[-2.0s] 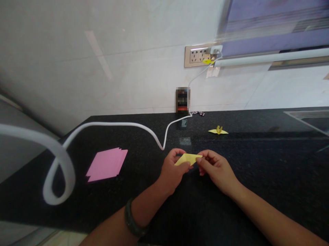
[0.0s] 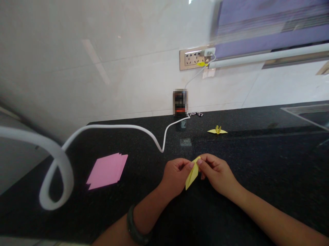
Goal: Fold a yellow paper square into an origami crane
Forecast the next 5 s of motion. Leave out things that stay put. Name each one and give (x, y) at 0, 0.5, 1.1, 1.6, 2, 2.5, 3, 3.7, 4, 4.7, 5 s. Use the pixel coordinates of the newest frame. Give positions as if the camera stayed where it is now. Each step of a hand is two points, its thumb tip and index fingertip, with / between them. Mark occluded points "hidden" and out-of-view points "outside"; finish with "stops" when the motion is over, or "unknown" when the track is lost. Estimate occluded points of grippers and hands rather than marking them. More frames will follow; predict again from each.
partly folded yellow origami paper: (193, 174) (194, 173) (196, 175) (197, 166) (198, 161) (206, 151) (201, 157) (199, 156) (187, 161) (190, 167) (188, 163)
left hand: (193, 164)/(195, 169) (193, 165)/(195, 170) (198, 166)/(200, 167) (199, 168)/(199, 171) (197, 165)/(196, 172) (184, 155)/(188, 162) (194, 161)/(195, 170) (183, 154)/(187, 159) (188, 157)/(195, 163) stops
right hand: (198, 161)/(197, 167) (201, 157)/(199, 169) (199, 161)/(204, 169) (200, 156)/(207, 164) (204, 153)/(209, 160) (214, 145)/(218, 153) (209, 152)/(211, 158) (207, 156)/(207, 159) (200, 175)/(189, 171) (197, 168)/(193, 161) (196, 172)/(190, 158)

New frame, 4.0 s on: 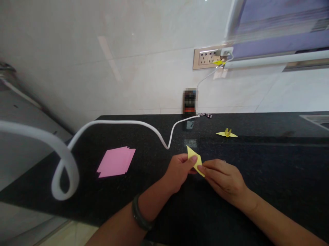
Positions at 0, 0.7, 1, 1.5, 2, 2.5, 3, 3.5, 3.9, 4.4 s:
partly folded yellow origami paper: (195, 160) (198, 166) (196, 162) (198, 162) (200, 164) (207, 166) (205, 165) (201, 160) stops
left hand: (197, 156)/(203, 163) (197, 157)/(204, 165) (196, 156)/(204, 163) (198, 159)/(203, 166) (198, 160)/(199, 165) (206, 172)/(203, 170) (207, 171)/(202, 169) (201, 164)/(195, 159) (205, 167)/(206, 165) (204, 168)/(207, 162)
right hand: (207, 175)/(196, 170) (205, 168)/(201, 161) (203, 172)/(198, 157) (207, 166)/(199, 157) (208, 160)/(203, 154) (205, 165)/(202, 155) (207, 165)/(204, 152) (208, 160)/(208, 148) (209, 162)/(204, 156) (210, 162)/(203, 153)

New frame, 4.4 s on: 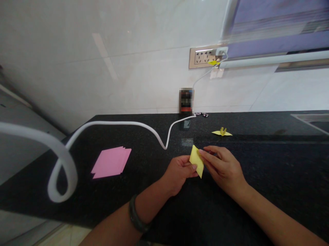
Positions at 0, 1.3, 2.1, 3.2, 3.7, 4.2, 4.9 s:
left hand: (199, 166)/(202, 161) (198, 163)/(201, 157) (199, 163)/(201, 163) (193, 155)/(201, 164) (193, 154)/(200, 162) (188, 151)/(198, 161) (192, 155)/(200, 163)
right hand: (206, 160)/(199, 152) (205, 158)/(203, 158) (203, 168)/(195, 163) (202, 171)/(194, 160) (200, 172)/(192, 163) (201, 170)/(192, 159) (199, 169)/(191, 162)

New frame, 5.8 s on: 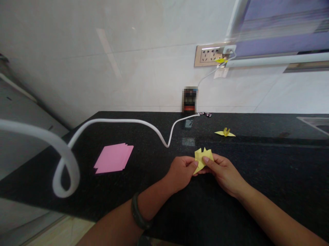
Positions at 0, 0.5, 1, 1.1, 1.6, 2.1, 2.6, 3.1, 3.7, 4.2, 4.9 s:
partly folded yellow origami paper: (203, 159) (203, 159) (202, 159) (202, 159) (202, 164) (206, 170) (203, 177) (199, 156) (200, 153) (194, 156) (196, 156)
left hand: (199, 162)/(203, 169) (198, 163)/(203, 173) (200, 161)/(205, 165) (197, 157)/(204, 161) (198, 157)/(205, 166) (200, 163)/(204, 168) (202, 169)/(201, 173) (196, 156)/(198, 151) (205, 171)/(207, 162) (200, 162)/(200, 162) (199, 160)/(190, 153)
right hand: (204, 158)/(197, 159) (204, 159)/(197, 160) (205, 159)/(196, 160) (205, 161)/(197, 164) (211, 170)/(196, 165) (208, 158)/(208, 150) (203, 166)/(202, 167) (205, 157)/(207, 158) (203, 160)/(206, 167) (202, 165)/(202, 164) (205, 159)/(203, 162)

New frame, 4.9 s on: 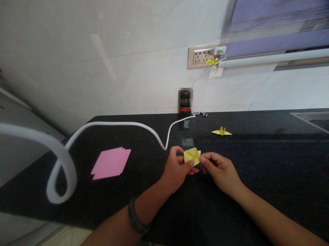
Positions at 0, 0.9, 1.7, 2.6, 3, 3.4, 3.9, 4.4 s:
partly folded yellow origami paper: (192, 156) (192, 156) (191, 158) (194, 164) (193, 166) (194, 165) (193, 164) (195, 169)
left hand: (195, 160)/(187, 153) (197, 164)/(195, 162) (195, 164)/(190, 161) (193, 159)/(198, 162) (193, 159)/(195, 166) (194, 160)/(196, 168) (196, 163)/(197, 165) (199, 170)/(199, 172)
right hand: (202, 159)/(199, 162) (200, 162)/(198, 162) (198, 166)/(199, 162) (201, 158)/(197, 161) (199, 160)/(195, 159) (200, 160)/(197, 161) (200, 160)/(197, 163) (197, 169)/(197, 169)

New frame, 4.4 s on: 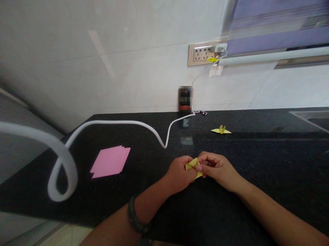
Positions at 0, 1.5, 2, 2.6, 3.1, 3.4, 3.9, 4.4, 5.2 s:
partly folded yellow origami paper: (194, 167) (195, 167) (195, 168) (195, 169) (197, 171) (196, 170) (197, 174) (197, 171) (193, 165)
left hand: (199, 169)/(198, 170) (196, 159)/(200, 165) (196, 160)/(200, 167) (196, 162)/(199, 170) (198, 166)/(198, 174) (199, 168)/(199, 173) (201, 174)/(203, 177) (200, 172)/(200, 173) (195, 166)/(191, 153)
right hand: (197, 167)/(197, 167) (199, 160)/(195, 158) (198, 161)/(195, 160) (198, 160)/(196, 161) (198, 161)/(199, 162) (198, 162)/(198, 162) (199, 159)/(205, 167) (201, 156)/(203, 165) (198, 162)/(200, 167)

